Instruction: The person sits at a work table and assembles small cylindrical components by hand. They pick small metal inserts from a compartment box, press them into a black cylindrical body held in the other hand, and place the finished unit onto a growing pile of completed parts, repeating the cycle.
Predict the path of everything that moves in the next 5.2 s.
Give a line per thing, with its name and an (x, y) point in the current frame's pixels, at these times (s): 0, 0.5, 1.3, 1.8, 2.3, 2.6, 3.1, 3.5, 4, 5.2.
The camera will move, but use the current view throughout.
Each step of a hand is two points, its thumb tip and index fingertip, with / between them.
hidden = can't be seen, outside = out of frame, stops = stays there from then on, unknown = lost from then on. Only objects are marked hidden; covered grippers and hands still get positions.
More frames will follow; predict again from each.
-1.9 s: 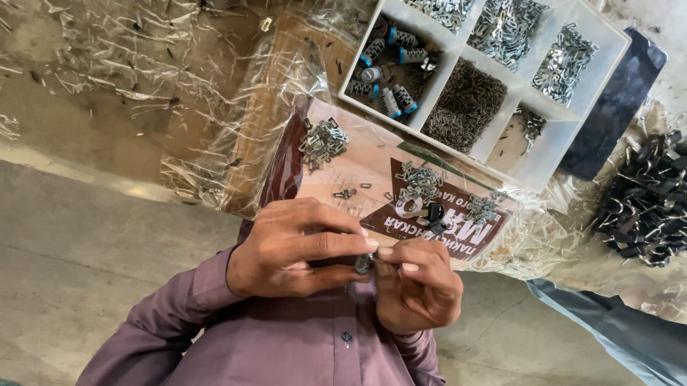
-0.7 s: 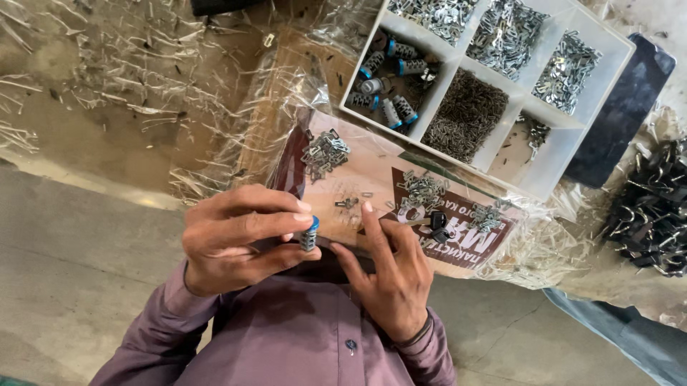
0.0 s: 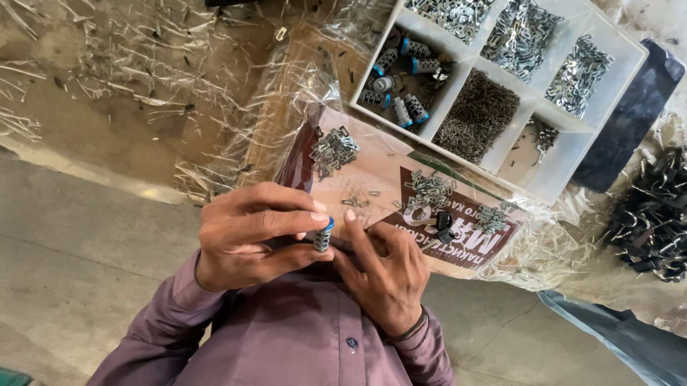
grey lock cylinder with blue cap: (323, 235) (333, 244) (335, 242) (335, 240) (334, 241) (328, 240) (321, 237) stops
small slotted metal wafer: (375, 193) (375, 193) (375, 193) (375, 193) (375, 193) (375, 193) (375, 193) (375, 193) (375, 193) (351, 172)
left hand: (326, 251)/(320, 218) (334, 261)/(331, 228) (337, 258)/(332, 225) (336, 258)/(332, 223) (336, 257)/(331, 224) (331, 255)/(324, 221) (325, 251)/(315, 217) (321, 251)/(310, 216) (322, 247)/(313, 212) (325, 247)/(314, 212)
right hand: (335, 248)/(351, 214) (359, 257)/(348, 241) (363, 233)/(371, 225) (363, 236)/(379, 210) (354, 240)/(369, 219) (348, 239)/(368, 214) (343, 230)/(372, 194) (337, 231)/(367, 196) (336, 235)/(368, 201) (330, 223)/(362, 177)

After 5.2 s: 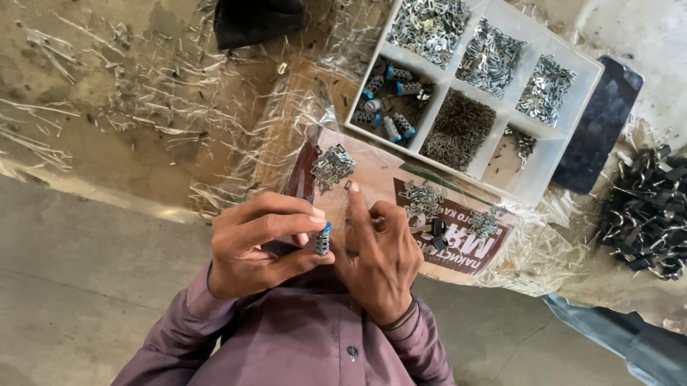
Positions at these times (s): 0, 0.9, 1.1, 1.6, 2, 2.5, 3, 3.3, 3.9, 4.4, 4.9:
grey lock cylinder with blue cap: (323, 239) (340, 251) (347, 256) (341, 262) (351, 267) (356, 274) (362, 280) (346, 271) (332, 252) (340, 256) (337, 262)
left hand: (328, 253)/(317, 220) (343, 266)/(336, 233) (349, 272)/(346, 239) (345, 278)/(339, 244) (353, 284)/(350, 253) (356, 289)/(357, 257) (356, 292)/(366, 267) (343, 284)/(344, 256) (335, 269)/(329, 235) (340, 273)/(337, 242) (339, 279)/(335, 247)
right hand: (333, 235)/(360, 189) (352, 263)/(346, 247) (346, 260)/(347, 248) (351, 262)/(347, 247) (385, 257)/(393, 260) (368, 268)/(379, 268) (368, 282)/(377, 263) (363, 267)/(376, 252) (342, 255)/(363, 219) (368, 256)/(366, 246) (347, 254)/(353, 227)

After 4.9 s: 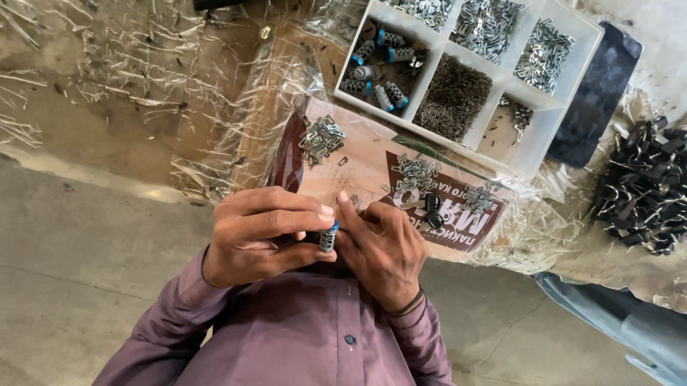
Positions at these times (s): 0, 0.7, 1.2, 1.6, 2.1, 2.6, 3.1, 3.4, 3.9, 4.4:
grey lock cylinder with blue cap: (327, 237) (353, 243) (359, 246) (372, 268) (332, 224) (336, 226) (360, 244) (370, 255) (379, 253) (372, 258)
left hand: (329, 255)/(324, 221) (352, 260)/(353, 227) (353, 255)/(362, 227) (362, 276)/(371, 252) (335, 241)/(325, 204) (338, 245)/(332, 208) (358, 262)/(361, 228) (364, 266)/(371, 235) (368, 265)/(384, 239) (361, 266)/(374, 242)
right hand: (339, 233)/(344, 204) (365, 247)/(380, 243) (367, 252)/(373, 241) (377, 270)/(383, 254) (341, 236)/(361, 205) (344, 236)/(387, 199) (389, 263)/(395, 259) (385, 258)/(392, 260) (383, 253)/(396, 253) (375, 264)/(386, 249)

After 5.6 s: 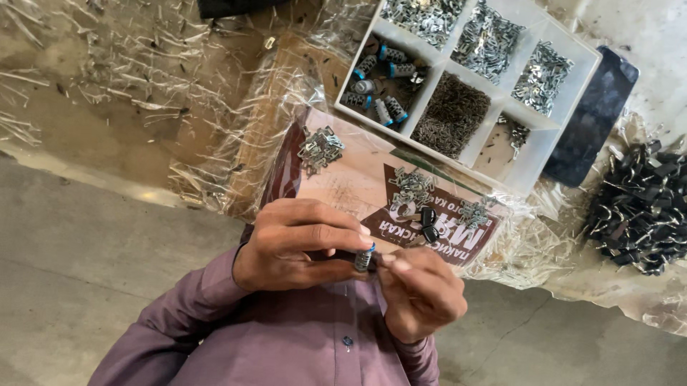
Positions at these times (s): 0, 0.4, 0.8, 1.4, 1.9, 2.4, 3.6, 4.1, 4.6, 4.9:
grey lock cylinder with blue cap: (364, 257) (367, 260) (348, 222) (347, 215) (360, 226) (358, 227) (365, 243) (372, 253) (375, 257) (396, 254)
left hand: (359, 270)/(364, 244) (363, 275)/(366, 244) (350, 235)/(344, 202) (348, 233)/(342, 198) (356, 239)/(351, 207) (353, 236)/(352, 214) (363, 258)/(361, 227) (365, 267)/(368, 239) (368, 274)/(372, 240) (369, 272)/(389, 245)
right hand: (384, 264)/(399, 260) (381, 270)/(387, 266) (372, 226)/(381, 213) (465, 103)/(473, 100) (383, 236)/(382, 230) (383, 232)/(385, 227) (405, 278)/(405, 268) (382, 269)/(396, 266) (388, 268)/(393, 249) (390, 265)/(404, 245)

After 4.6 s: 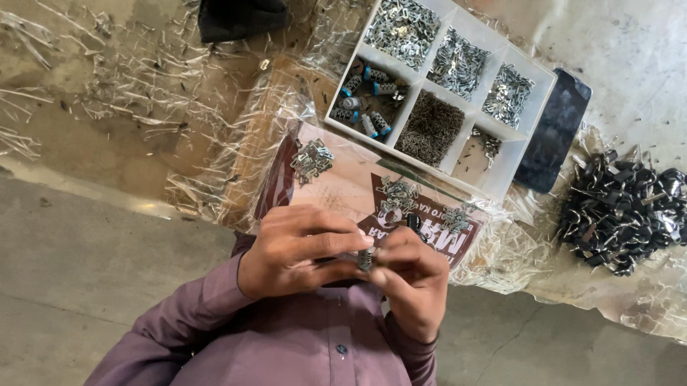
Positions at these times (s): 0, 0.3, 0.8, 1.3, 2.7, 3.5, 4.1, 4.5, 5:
grey lock cylinder with blue cap: (365, 258) (384, 255) (368, 237) (378, 248) (364, 239) (285, 185) (373, 243) (379, 249) (374, 256)
pair of black-headed keys: (414, 224) (414, 224) (417, 235) (415, 257) (382, 240) (465, 264) (415, 241) (417, 236) (417, 236)
left hand: (358, 275)/(362, 242) (359, 275)/(378, 247) (358, 245)/(366, 226) (370, 256)/(379, 237) (352, 247)/(368, 229) (299, 201)/(302, 187) (362, 251)/(376, 235) (365, 258)/(382, 242) (365, 266)/(381, 241)
right hand: (377, 272)/(382, 254) (380, 269)/(392, 250) (406, 241)/(422, 236) (412, 260)/(423, 253) (389, 234)/(393, 226) (459, 260)/(464, 251) (420, 233)/(427, 228) (419, 250)/(438, 242) (384, 268)/(391, 253)

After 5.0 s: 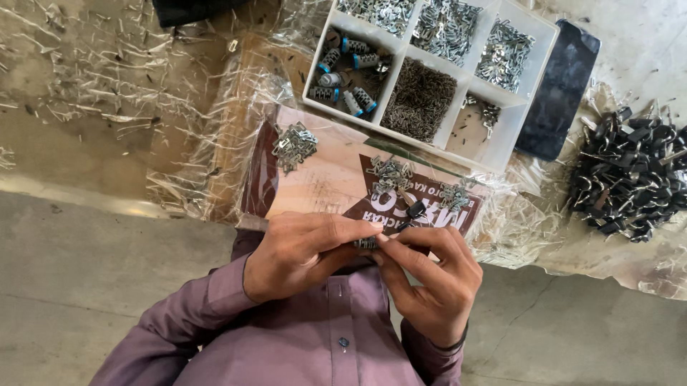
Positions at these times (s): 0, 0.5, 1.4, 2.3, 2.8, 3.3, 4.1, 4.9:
grey lock cylinder with blue cap: (366, 242) (368, 244) (280, 191) (287, 191) (289, 186) (294, 189) (295, 197) (338, 210)
left hand: (359, 253)/(372, 225) (361, 253)/(373, 226) (278, 197)/(276, 183) (283, 197)/(281, 182) (287, 194)/(284, 179) (292, 196)/(290, 181) (286, 203)/(287, 189) (328, 212)/(337, 199)
right hand: (379, 253)/(384, 237) (385, 250)/(387, 240) (351, 211)/(361, 202) (318, 220)/(355, 176) (341, 237)/(361, 211) (328, 242)/(333, 226) (312, 236)/(330, 203) (466, 228)/(474, 224)

